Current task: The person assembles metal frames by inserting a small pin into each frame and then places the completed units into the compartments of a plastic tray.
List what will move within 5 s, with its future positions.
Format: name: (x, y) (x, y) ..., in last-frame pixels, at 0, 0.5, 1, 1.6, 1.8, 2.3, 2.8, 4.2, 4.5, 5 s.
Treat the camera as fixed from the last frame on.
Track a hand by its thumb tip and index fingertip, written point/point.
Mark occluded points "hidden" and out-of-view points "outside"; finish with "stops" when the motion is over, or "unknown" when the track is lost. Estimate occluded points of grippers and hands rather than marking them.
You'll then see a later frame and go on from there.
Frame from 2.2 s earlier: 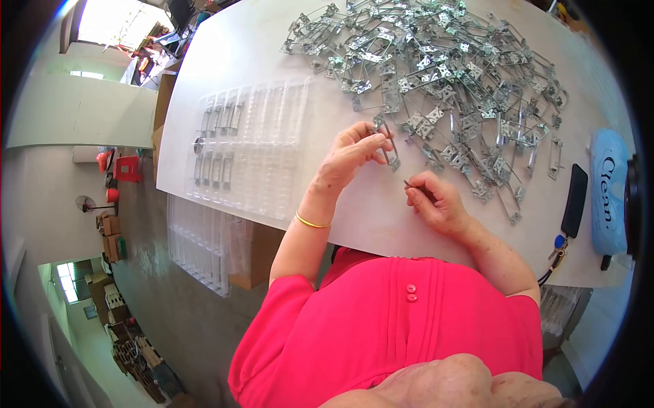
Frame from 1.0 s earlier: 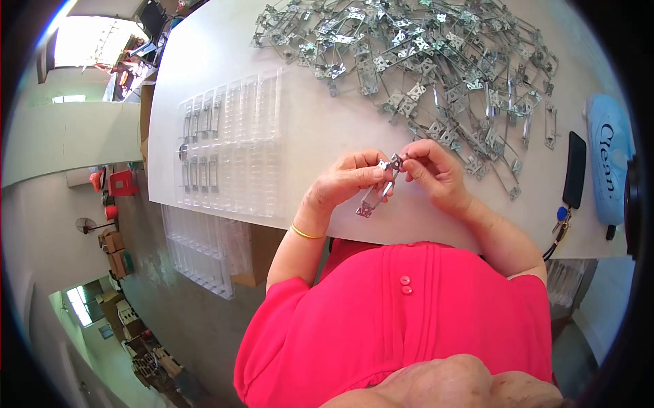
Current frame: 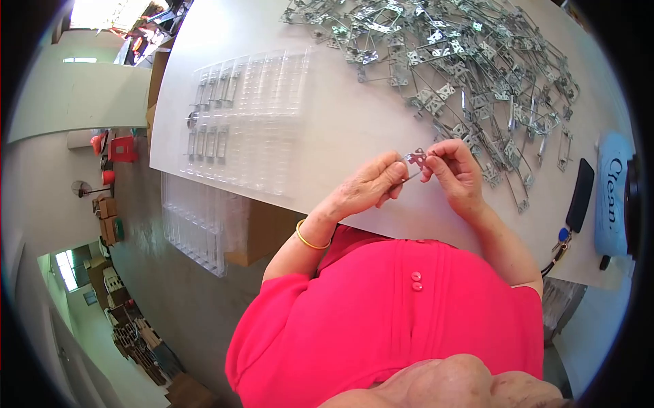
metal wire frame with end plates: (403, 170) (399, 163) (400, 157) (396, 155) (404, 163) (410, 190) (389, 173) (393, 161) (395, 163) (400, 168)
small metal pin: (425, 155) (425, 150) (421, 154) (418, 155) (419, 156) (426, 188) (418, 162) stops
left hand: (404, 165)/(405, 182) (401, 162)/(399, 166) (401, 163)/(395, 161) (398, 167)/(393, 162) (402, 174)/(398, 171) (400, 195)/(396, 193) (385, 163)/(393, 182) (395, 172)/(394, 164) (392, 174)/(392, 165) (397, 181)/(397, 171)
right hand: (434, 161)/(435, 154) (428, 164)/(430, 157) (425, 167)/(428, 159) (427, 163)/(422, 152) (429, 161)/(419, 153) (425, 169)/(425, 177) (436, 165)/(438, 161) (430, 163)/(430, 170) (430, 162)/(427, 173) (428, 167)/(425, 174)

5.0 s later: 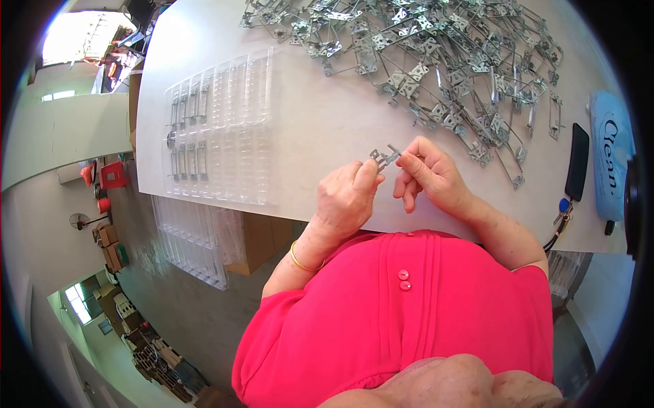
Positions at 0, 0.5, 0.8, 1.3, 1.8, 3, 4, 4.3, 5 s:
metal wire frame with end plates: (378, 161) (383, 171) (388, 181) (373, 176) (381, 166) (386, 146) (374, 163) (376, 160) (399, 195)
small metal pin: (394, 150) (395, 158) (408, 181) (403, 159) (399, 161) (420, 127) (394, 150) (394, 153) (411, 176)
left hand: (377, 175)/(376, 165) (379, 183)/(378, 173) (383, 192)/(382, 186) (368, 169)/(375, 184) (381, 174)/(378, 172) (364, 176)/(365, 129) (368, 156)/(385, 165) (378, 166)/(380, 164) (395, 199)/(394, 197)
right hand: (408, 157)/(406, 164) (405, 160)/(389, 160) (405, 160)/(405, 171) (417, 150)/(418, 152) (401, 169)/(409, 168) (426, 134)/(427, 131) (407, 158)/(404, 162) (405, 159)/(403, 164) (409, 154)/(410, 169)

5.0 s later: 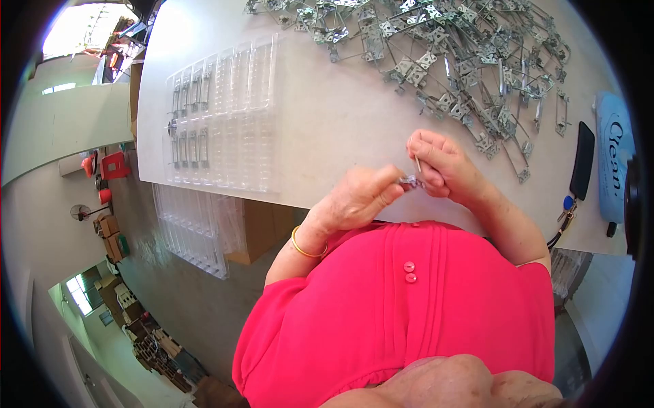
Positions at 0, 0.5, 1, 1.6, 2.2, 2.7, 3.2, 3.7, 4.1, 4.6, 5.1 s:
metal wire frame with end plates: (406, 184) (392, 167) (395, 153) (411, 178) (386, 150) (371, 139) (377, 156) (374, 161) (354, 164) (218, 151) (199, 157)
small metal pin: (418, 164) (407, 146) (401, 144) (418, 169) (399, 147) (400, 141) (409, 124) stops
left hand: (401, 187)/(400, 186) (389, 159)/(396, 172) (394, 161)/(386, 159) (402, 183)/(397, 180) (387, 154)/(390, 163) (376, 149)/(371, 144) (370, 157)/(360, 141) (365, 177)/(361, 172) (337, 178)/(333, 179) (214, 168)/(215, 170) (203, 164)/(204, 168)
right hand: (416, 142)/(417, 157) (419, 154)/(423, 143) (411, 155)/(415, 155) (416, 145)/(419, 152) (413, 155)/(418, 150) (410, 153)/(412, 155) (417, 137)/(418, 140) (415, 136)/(417, 140) (418, 128)/(420, 132) stops

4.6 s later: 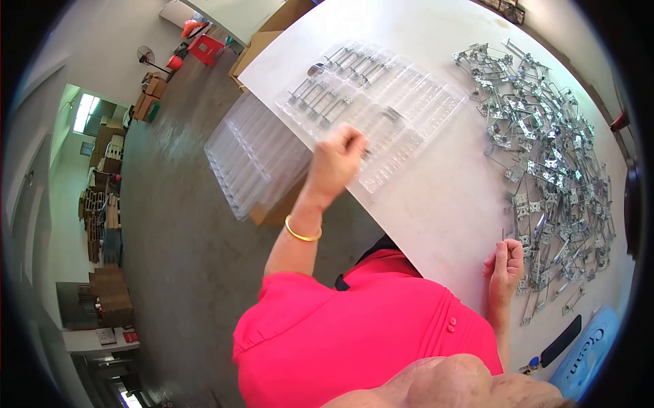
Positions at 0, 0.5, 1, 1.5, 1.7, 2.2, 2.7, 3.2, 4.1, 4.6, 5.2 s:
metal wire frame with end plates: (379, 133) (335, 115) (347, 122) stops
small metal pin: (503, 235) (503, 234) (503, 234) (502, 235) (502, 235) (502, 235) (502, 235) (501, 236) (495, 238) (468, 261) (473, 266)
left hand: (363, 140)/(361, 142) (333, 123)/(329, 125) (340, 126)/(334, 127) (342, 125)/(337, 126) (342, 124)/(337, 125) (438, 185)/(416, 191) (508, 347)/(496, 334) (491, 385)/(488, 369) (485, 399)/(480, 363) (510, 220)/(513, 215) (517, 227)/(525, 228)
right hand: (504, 243)/(502, 246) (503, 243)/(502, 246) (503, 243)/(501, 247) (503, 244)/(501, 247) (503, 243)/(501, 247) (503, 244)/(501, 247) (501, 244)/(500, 248) (501, 245)/(500, 248) (494, 249)/(494, 251) (474, 270)/(479, 268) (478, 275)/(483, 274)

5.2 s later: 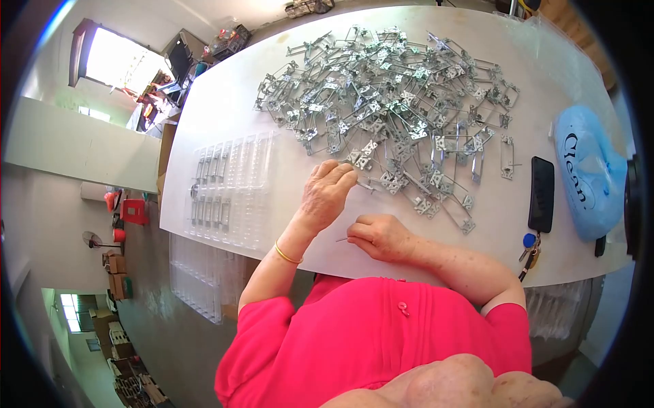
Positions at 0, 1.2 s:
small metal pin: (342, 240) (358, 213)
metal wire frame with end plates: (358, 181) (329, 182)
left hand: (350, 182)/(354, 176) (322, 187)/(324, 180)
right hand: (355, 242)/(359, 237) (359, 220)/(359, 218)

